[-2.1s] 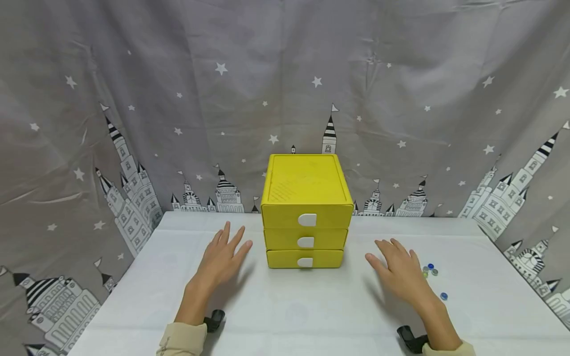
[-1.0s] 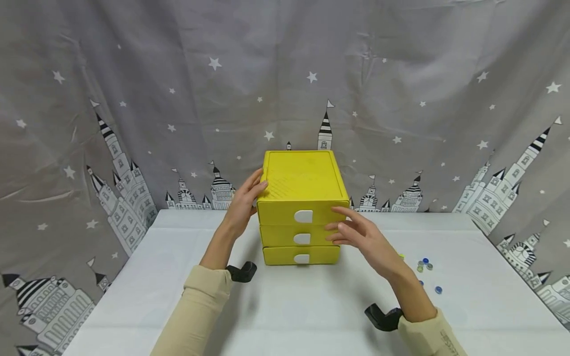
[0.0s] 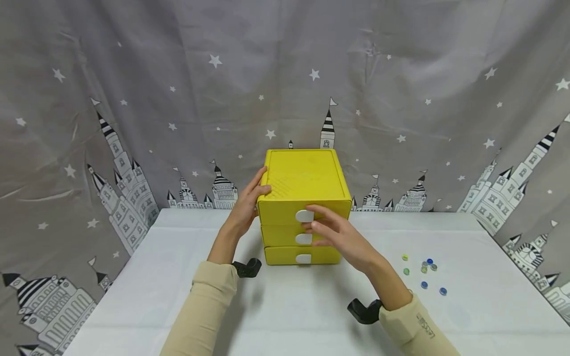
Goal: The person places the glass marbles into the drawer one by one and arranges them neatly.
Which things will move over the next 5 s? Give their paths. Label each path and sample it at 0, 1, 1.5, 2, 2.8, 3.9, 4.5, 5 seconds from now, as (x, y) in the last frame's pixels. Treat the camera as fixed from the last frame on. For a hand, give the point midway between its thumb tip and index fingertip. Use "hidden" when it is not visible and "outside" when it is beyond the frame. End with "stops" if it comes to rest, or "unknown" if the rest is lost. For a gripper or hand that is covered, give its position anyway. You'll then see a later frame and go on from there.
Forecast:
yellow top drawer with white handle: (305, 212) (304, 213) (304, 219) (304, 223) (305, 228) stops
right hand: (298, 216) (297, 218) (299, 224) (298, 233) (298, 249) (300, 255) (313, 268) (341, 278)

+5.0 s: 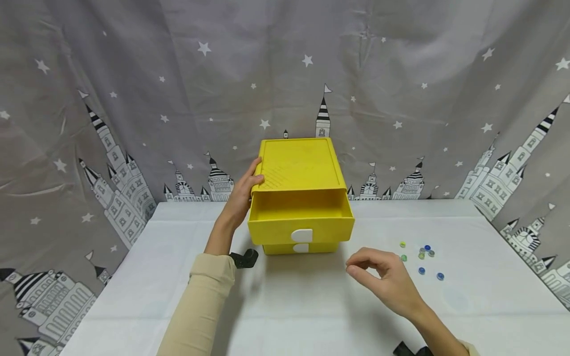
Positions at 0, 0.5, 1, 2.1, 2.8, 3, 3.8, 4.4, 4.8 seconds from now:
blue glass marble: (421, 271) (421, 271) (421, 271) (421, 271) (422, 271) (423, 271) (423, 271) (418, 265) (430, 255)
right hand: (337, 266) (390, 251) (416, 255) (410, 267) (409, 273) (410, 273) (412, 271) (407, 264) (419, 255)

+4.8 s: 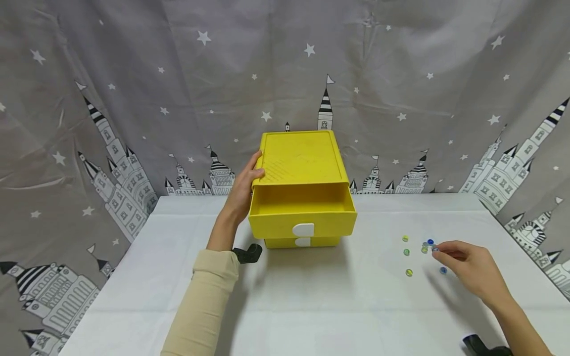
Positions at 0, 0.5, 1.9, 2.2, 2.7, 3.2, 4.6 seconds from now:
blue glass marble: (435, 249) (416, 240) (364, 202) (351, 195) (336, 189) hidden hidden
right hand: (422, 249) (405, 240) (353, 205) (341, 198) (326, 193) (321, 189) (356, 209)

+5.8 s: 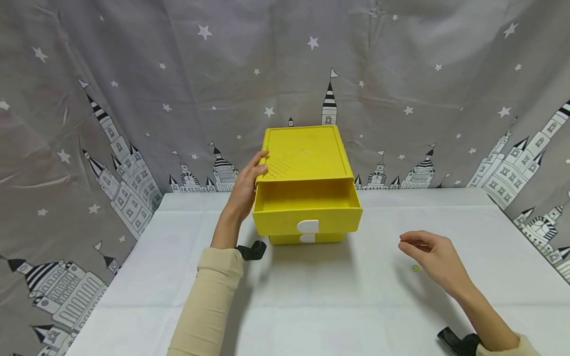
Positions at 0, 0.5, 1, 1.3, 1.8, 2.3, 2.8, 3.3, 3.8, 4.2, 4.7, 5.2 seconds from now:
yellow-green glass marble: (415, 268) (415, 268) (415, 268) (415, 268) (415, 267) (415, 267) (416, 267) (416, 269) (416, 270) (415, 270) (416, 269) (427, 256)
right hand: (388, 240) (399, 249) (401, 258) (401, 262) (402, 264) (402, 267) (402, 268) (402, 269) (401, 269) (401, 270) (401, 269) (413, 255)

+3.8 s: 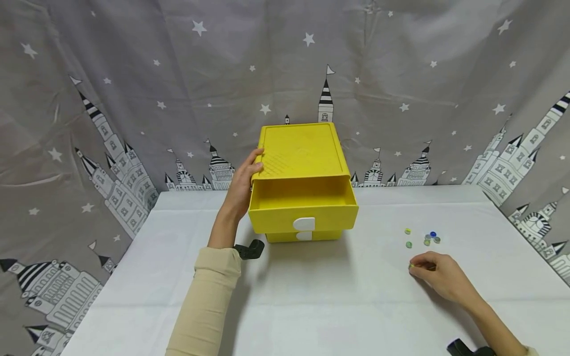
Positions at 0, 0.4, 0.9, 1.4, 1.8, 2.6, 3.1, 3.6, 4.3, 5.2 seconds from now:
yellow-green glass marble: (411, 266) (411, 266) (411, 265) (423, 253) (439, 244) (428, 238) (410, 236) (391, 225) (371, 196) (338, 183)
right hand: (398, 266) (398, 267) (398, 266) (409, 252) (424, 245) (417, 239) (398, 236) (378, 226) (360, 199) (327, 187)

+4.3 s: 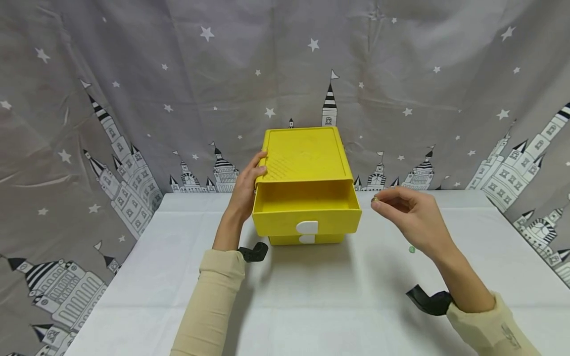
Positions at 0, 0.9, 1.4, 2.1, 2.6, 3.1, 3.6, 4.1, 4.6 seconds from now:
yellow-green glass marble: (374, 200) (342, 187) (342, 188) (341, 191) (340, 192) hidden hidden hidden hidden
right hand: (363, 202) (331, 190) (331, 191) (331, 194) (330, 195) (334, 192) (348, 192) (372, 208) (394, 218)

